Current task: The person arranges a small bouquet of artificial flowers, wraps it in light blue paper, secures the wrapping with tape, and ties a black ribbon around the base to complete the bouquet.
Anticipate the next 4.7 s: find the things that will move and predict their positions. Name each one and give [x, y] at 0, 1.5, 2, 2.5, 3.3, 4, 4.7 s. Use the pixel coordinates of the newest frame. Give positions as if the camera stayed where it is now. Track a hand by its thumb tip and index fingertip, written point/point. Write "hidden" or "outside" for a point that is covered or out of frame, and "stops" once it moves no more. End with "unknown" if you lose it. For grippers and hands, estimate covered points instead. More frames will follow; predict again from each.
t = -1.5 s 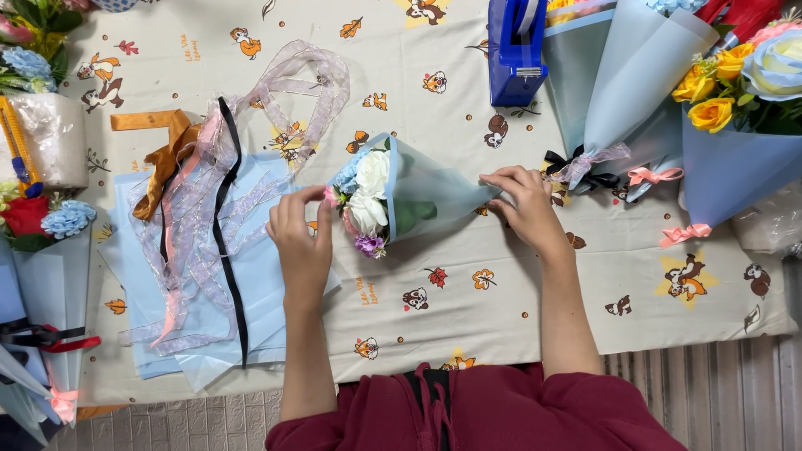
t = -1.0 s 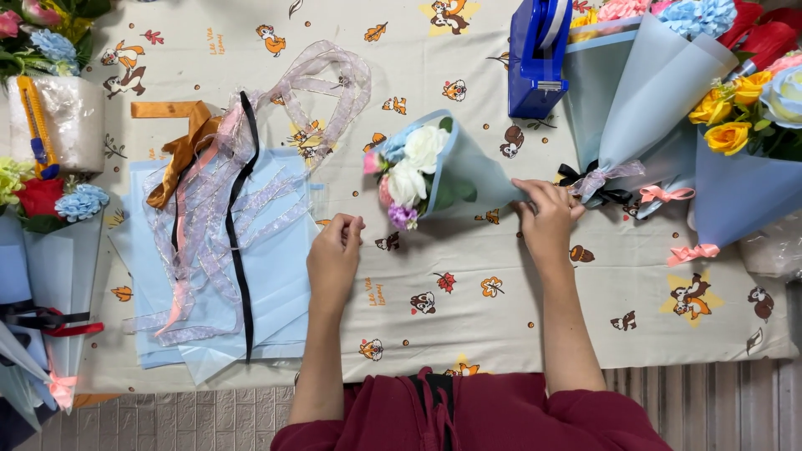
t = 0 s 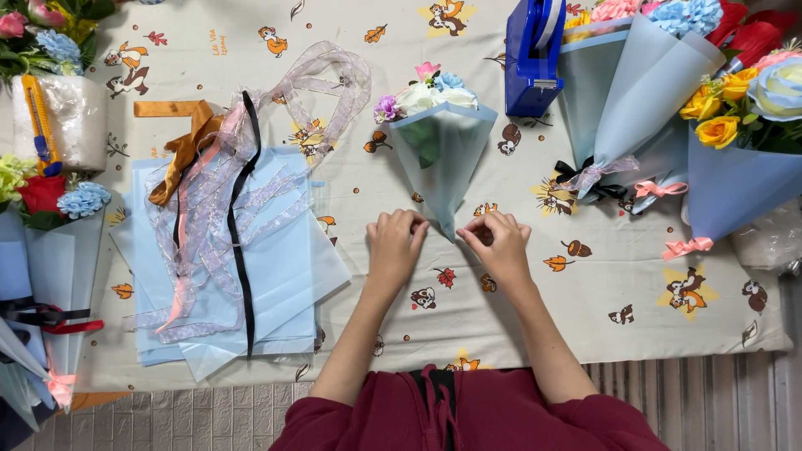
small bouquet with white flowers in light blue wrap: [441, 148] [460, 127] [441, 143] stops
left hand: [429, 227]/[423, 226] [405, 144]/[398, 135] [431, 220]/[413, 228] [447, 231]/[430, 239] [388, 216]/[387, 226] [270, 248]/[251, 240] [224, 235]/[216, 231]
right hand: [460, 231]/[467, 232] [494, 207]/[503, 201] [483, 180]/[482, 176] [480, 111]/[472, 101] [477, 174]/[471, 169] [319, 253]/[309, 249] [300, 255]/[286, 250]

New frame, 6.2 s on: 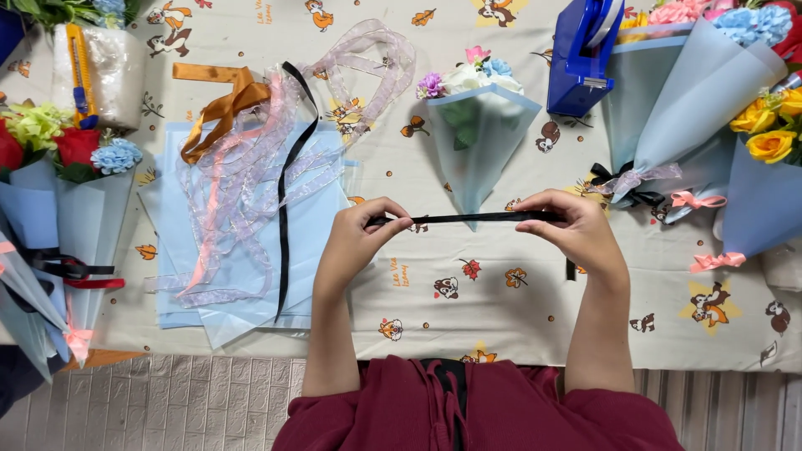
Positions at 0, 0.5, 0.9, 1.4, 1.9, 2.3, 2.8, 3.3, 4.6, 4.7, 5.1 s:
small bouquet with white flowers in light blue wrap: [476, 132] [476, 132] [476, 132] [476, 132] [476, 132] [482, 134] [483, 153] stops
black satin ribbon: [466, 218] [473, 221] [465, 244] [465, 246] [465, 241] [465, 245] [467, 241] [470, 227] [476, 227] stops
left hand: [411, 224]/[409, 221] [417, 222]/[415, 215] [413, 248]/[424, 242] [407, 253]/[435, 253] [409, 261]/[434, 255] [413, 235]/[429, 219] [404, 227]/[406, 205] [405, 225]/[403, 205] [449, 216]/[461, 194] [452, 217]/[461, 197] [455, 188]/[461, 198]
right hand: [518, 223]/[517, 202] [519, 224]/[517, 216] [523, 237]/[506, 242] [514, 251]/[502, 251] [464, 235]/[482, 232] [469, 226]/[486, 230] [472, 250]/[476, 240] [515, 227]/[509, 226] [499, 221]/[492, 209] [492, 226]/[490, 208] [488, 211]/[488, 204]

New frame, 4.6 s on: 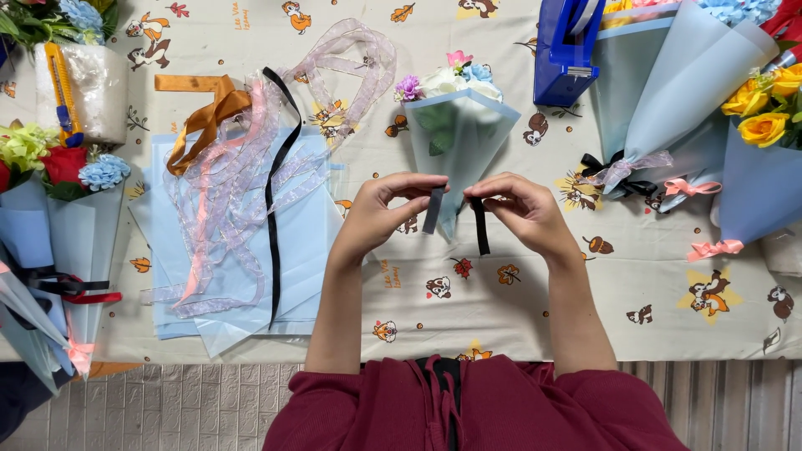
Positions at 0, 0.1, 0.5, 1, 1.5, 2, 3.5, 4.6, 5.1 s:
black satin ribbon: [460, 210] [461, 210] [461, 211] [460, 188] [456, 181] [458, 204] [456, 209] [469, 187] [476, 194]
left hand: [432, 201]/[443, 178] [435, 202]/[444, 181] [435, 172]/[443, 182] [455, 185]/[468, 192] [459, 178]/[469, 180] [461, 184]/[469, 193] [401, 181]/[399, 184] [447, 193]/[438, 185] [461, 201]/[466, 197]
right hand: [485, 204]/[477, 192] [478, 209]/[475, 191] [473, 194]/[471, 187] [456, 188]/[460, 183] [472, 174]/[473, 169] [470, 198]/[481, 177] [473, 210]/[471, 209] [502, 179]/[495, 180] [484, 186]/[495, 188]

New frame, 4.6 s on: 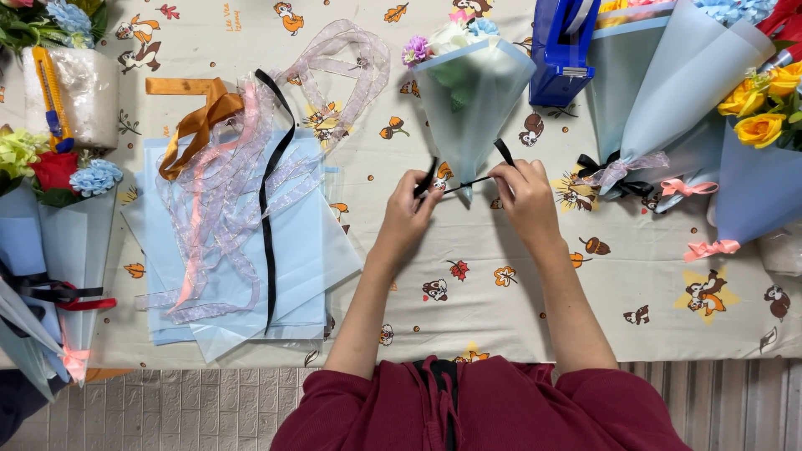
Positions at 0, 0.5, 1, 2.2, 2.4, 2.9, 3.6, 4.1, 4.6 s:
small bouquet with white flowers in light blue wrap: [469, 96] [469, 96] [469, 96] [489, 112] [491, 111] [494, 103] [496, 98] [475, 68] [475, 68]
black satin ribbon: [465, 185] [473, 191] [474, 188] [497, 175] stops
left hand: [443, 191]/[434, 183] [458, 199]/[462, 195] [458, 198]/[456, 199] [477, 83]/[470, 73] [482, 87]/[476, 87] [490, 86]/[486, 79] [497, 84]/[488, 78] [473, 43]/[473, 34] [454, 143]/[452, 142]
right hand: [498, 176]/[491, 178] [480, 184]/[491, 186] [484, 174]/[495, 178] [514, 73]/[513, 64] [508, 71]/[507, 66] [497, 70]/[498, 65] [499, 70]/[503, 58] [551, 34]/[547, 28] [502, 113]/[498, 113]

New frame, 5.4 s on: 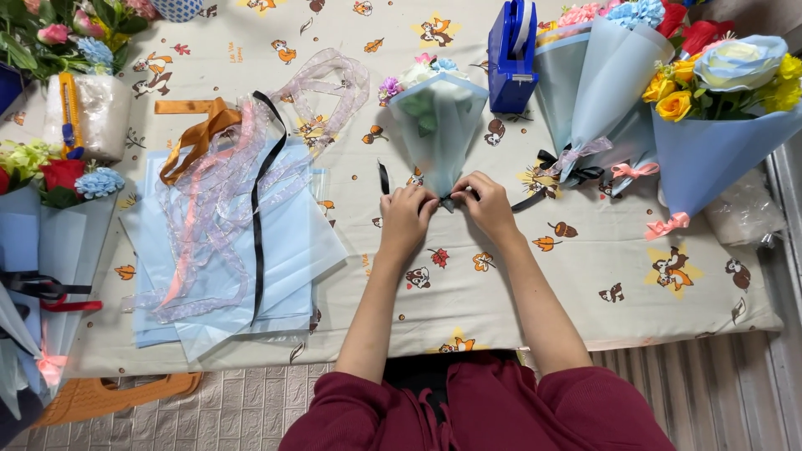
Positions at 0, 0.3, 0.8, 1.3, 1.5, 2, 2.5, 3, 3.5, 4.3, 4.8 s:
small bouquet with white flowers in light blue wrap: [436, 123] [436, 123] [436, 123] [439, 104] [441, 103] [439, 104] [436, 110] [437, 115] [438, 119] [431, 126] [438, 136]
black satin ribbon: [446, 198] [447, 195] [447, 188] [455, 187] [450, 186] [446, 181] [446, 181] [446, 181] [446, 181] [446, 198] [488, 186]
left hand: [439, 201]/[435, 202] [436, 202]/[430, 205] [440, 200]/[435, 198] [402, 135]/[403, 125] [412, 92]/[401, 73] [428, 87]/[420, 83] [437, 91]/[432, 87] [434, 90]/[431, 86] [430, 73]/[418, 57] [406, 166]/[404, 167] [378, 164]/[375, 158]
right hand: [452, 190]/[454, 191] [454, 186]/[459, 188] [454, 184]/[460, 179] [446, 190]/[458, 180] [442, 195]/[454, 182] [451, 74]/[454, 71] [440, 79]/[442, 82] [441, 75]/[441, 74] [473, 131]/[470, 127] [441, 207]/[458, 192] [492, 189]/[493, 176]

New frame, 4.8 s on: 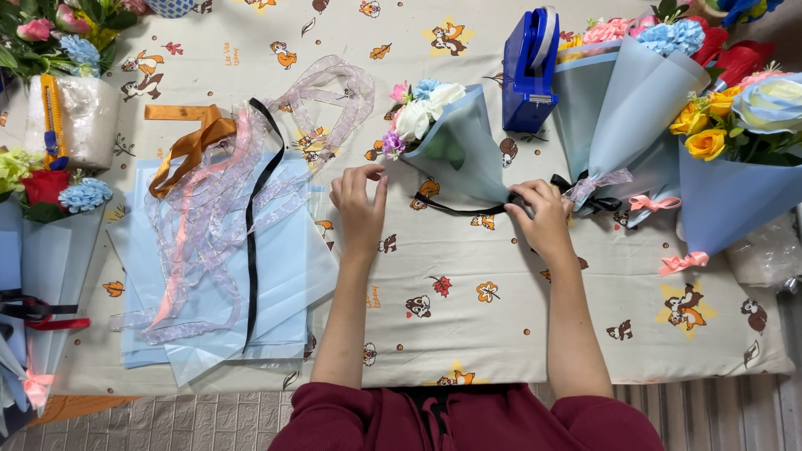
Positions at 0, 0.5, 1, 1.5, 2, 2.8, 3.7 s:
small bouquet with white flowers in light blue wrap: [451, 145] [431, 156] [427, 152] [432, 152] [430, 151] [438, 128] [432, 125]
black satin ribbon: [504, 205] [493, 209] [490, 209] [494, 209] [494, 209] [461, 228] [451, 208]
left hand: [386, 178]/[383, 172] [376, 158]/[373, 148] [415, 144]/[409, 140] [415, 130]/[404, 118] [371, 134]/[368, 138] [438, 213]/[430, 207] [442, 213]/[438, 218]
right hand: [506, 205]/[509, 190] [495, 205]/[496, 192] [491, 206]/[492, 191] [492, 203]/[495, 189] [488, 206]/[495, 183] [457, 206]/[470, 192] [464, 196]/[466, 200]

